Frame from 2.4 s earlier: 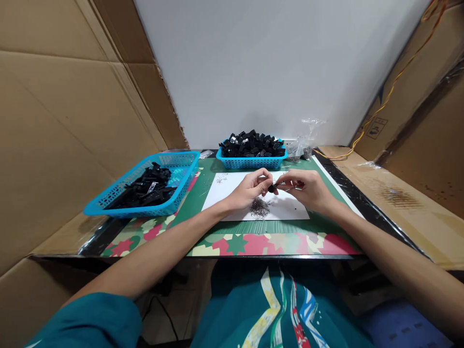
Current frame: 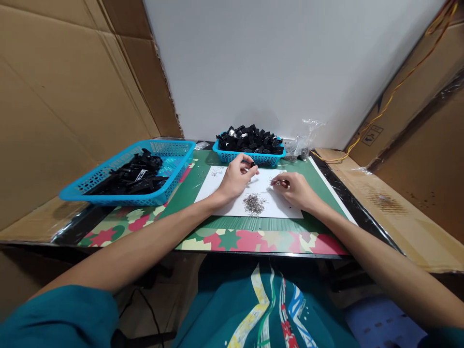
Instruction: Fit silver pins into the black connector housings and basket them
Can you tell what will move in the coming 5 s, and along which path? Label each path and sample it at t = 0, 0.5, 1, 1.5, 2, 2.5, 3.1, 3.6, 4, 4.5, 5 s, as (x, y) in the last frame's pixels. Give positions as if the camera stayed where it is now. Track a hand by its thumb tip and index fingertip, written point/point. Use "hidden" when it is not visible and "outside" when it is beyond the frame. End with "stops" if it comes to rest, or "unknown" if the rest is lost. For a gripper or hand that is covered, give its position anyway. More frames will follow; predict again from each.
black connector housing: (249, 166) (253, 171) (254, 174) (270, 177) (267, 181) (269, 174) (271, 170) (276, 165) stops
thin metal pick tool: (276, 181) (276, 183) (276, 185) (279, 184) (283, 184) (287, 181) (295, 187) (301, 194) stops
left hand: (258, 168)/(253, 164) (260, 174)/(260, 167) (265, 173)/(266, 175) (275, 181)/(274, 188) (278, 179)/(273, 187) (275, 179)/(273, 182) (269, 172)/(275, 180) (275, 179)/(271, 160) (274, 179)/(274, 159) (273, 179)/(277, 163) (272, 178)/(276, 163)
right hand: (275, 183)/(272, 185) (272, 190)/(271, 193) (272, 192)/(271, 191) (279, 178)/(277, 181) (278, 179)/(275, 182) (273, 177)/(276, 181) (279, 177)/(278, 180) (282, 177)/(279, 181) (280, 179)/(275, 182) stops

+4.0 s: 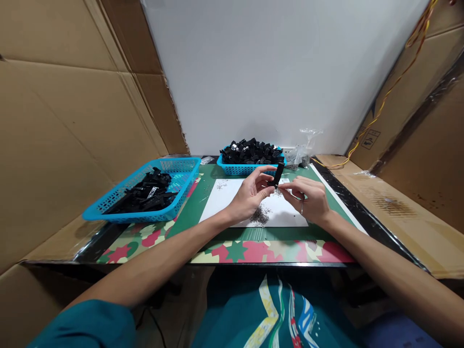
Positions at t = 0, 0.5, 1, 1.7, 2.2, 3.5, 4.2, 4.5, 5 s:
black connector housing: (278, 175) (278, 177) (278, 178) (281, 180) (277, 190) (276, 200) (278, 191) (262, 179) (240, 162)
left hand: (277, 189)/(276, 170) (276, 189)/(280, 173) (275, 188)/(278, 174) (277, 184)/(283, 181) (278, 193)/(276, 182) (276, 205)/(278, 205) (273, 194)/(271, 191) (261, 183)/(259, 180) (249, 163)/(248, 159)
right hand: (283, 188)/(278, 192) (283, 189)/(278, 192) (281, 189)/(278, 191) (279, 188)/(274, 184) (279, 189)/(279, 192) (272, 191)/(278, 193) (288, 173)/(290, 176) (294, 170)/(295, 173) (287, 179)/(286, 183)

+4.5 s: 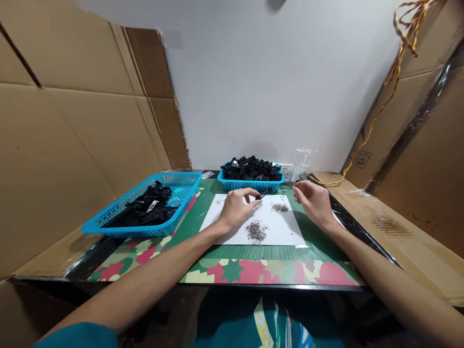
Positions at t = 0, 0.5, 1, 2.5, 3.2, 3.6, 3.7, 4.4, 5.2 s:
black connector housing: (262, 195) (241, 178) hidden hidden hidden hidden hidden hidden hidden
black connector housing: hidden hidden hidden hidden hidden (266, 198) (261, 195) (252, 187) (256, 189)
thin metal pick tool: hidden hidden hidden hidden hidden hidden (280, 214) (273, 218) (270, 216)
left hand: (261, 199)/(259, 196) (250, 179)/(249, 176) (260, 155)/(261, 154) (171, 203)/(168, 194) (224, 165)/(228, 165) (267, 194)/(260, 193) (263, 192)/(256, 191) (256, 190)/(248, 191) (255, 192)/(256, 197)
right hand: (293, 187)/(294, 190) (286, 196)/(285, 199) (283, 200)/(285, 209) (283, 212)/(277, 212) (286, 201)/(282, 208) (278, 210)/(277, 216) (276, 213)/(275, 219) (271, 220)/(269, 223) (270, 218)/(269, 220)

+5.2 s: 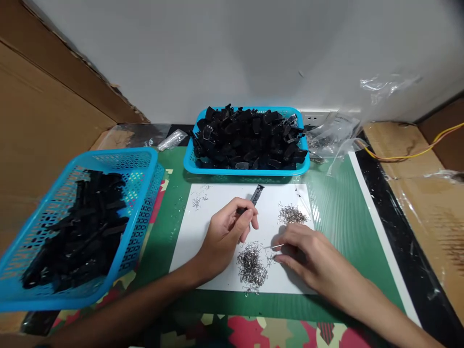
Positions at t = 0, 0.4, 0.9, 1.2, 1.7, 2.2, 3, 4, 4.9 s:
black connector housing: (254, 198) (252, 210) (256, 222) (263, 228) (265, 231) (265, 231) (268, 244) (273, 243) (280, 255)
thin metal pick tool: (278, 246) (282, 243) (287, 244) (287, 248) (285, 249) (285, 257) hidden (296, 287) hidden
left hand: (252, 211)/(255, 215) (255, 225)/(254, 228) (254, 228)/(262, 228) (272, 254)/(274, 240) (271, 253)/(273, 251) (271, 247)/(271, 246) (270, 259)/(268, 258) (272, 274)/(266, 226) (268, 269)/(285, 242)
right hand: (278, 253)/(275, 255) (282, 246)/(282, 253) (279, 248)/(284, 249) (277, 250)/(282, 247) (279, 253)/(280, 253) (278, 261)/(280, 262) (289, 257)/(280, 260) (288, 270)/(281, 271) (285, 279)/(276, 281)

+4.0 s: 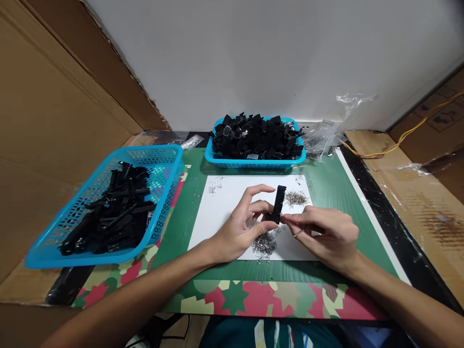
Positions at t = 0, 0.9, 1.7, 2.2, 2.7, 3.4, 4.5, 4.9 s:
black connector housing: (278, 204) (284, 213) (276, 216) (280, 219) (277, 217) (271, 217) (282, 230) (286, 223)
thin metal pick tool: (298, 233) hidden (291, 226) hidden hidden (284, 201) hidden hidden
left hand: (278, 225)/(272, 193) (275, 228)/(287, 207) (275, 222)/(272, 211) (274, 221)/(274, 215) (274, 223)/(273, 215) (274, 223)/(273, 219) (272, 218)/(275, 215) (273, 221)/(276, 212)
right hand: (291, 223)/(285, 221) (289, 227)/(282, 229) (287, 218)/(282, 221) (298, 209)/(280, 211) (275, 208)/(279, 213) (273, 211)/(279, 220) (280, 212)/(281, 218) (282, 227)/(278, 225)

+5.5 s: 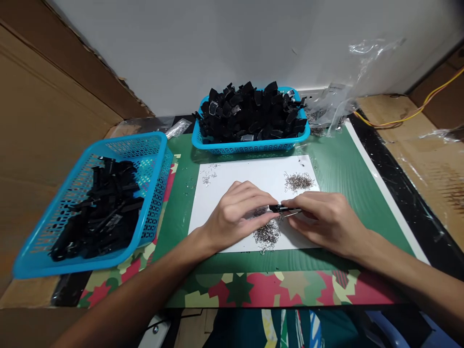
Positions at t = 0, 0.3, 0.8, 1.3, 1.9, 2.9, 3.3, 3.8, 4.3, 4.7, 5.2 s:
black connector housing: (283, 209) (279, 206) (291, 217) (288, 207) (280, 202) (281, 208) (273, 207) (264, 179) (256, 167) (261, 171) (261, 174)
thin metal pick tool: (291, 213) (290, 207) (297, 197) (292, 195) (287, 193) (291, 190) (290, 197) (296, 190) (301, 185) (308, 184) (306, 184)
left hand: (276, 216)/(278, 205) (276, 217)/(279, 199) (276, 211)/(277, 202) (279, 215)/(281, 199) (274, 209)/(277, 200) (278, 213)/(279, 208) (272, 210)/(281, 205) (260, 188)/(255, 183) (256, 183)/(260, 183) (259, 189)/(266, 190) (259, 191)/(267, 193)
right hand: (292, 213)/(283, 210) (288, 212)/(279, 206) (283, 207)/(297, 224) (287, 212)/(291, 214) (293, 198)/(282, 196) (282, 199)/(282, 206) (284, 204)/(279, 208) (312, 170)/(303, 177) (296, 190)/(293, 193) (297, 189)/(298, 194) (299, 184)/(297, 188)

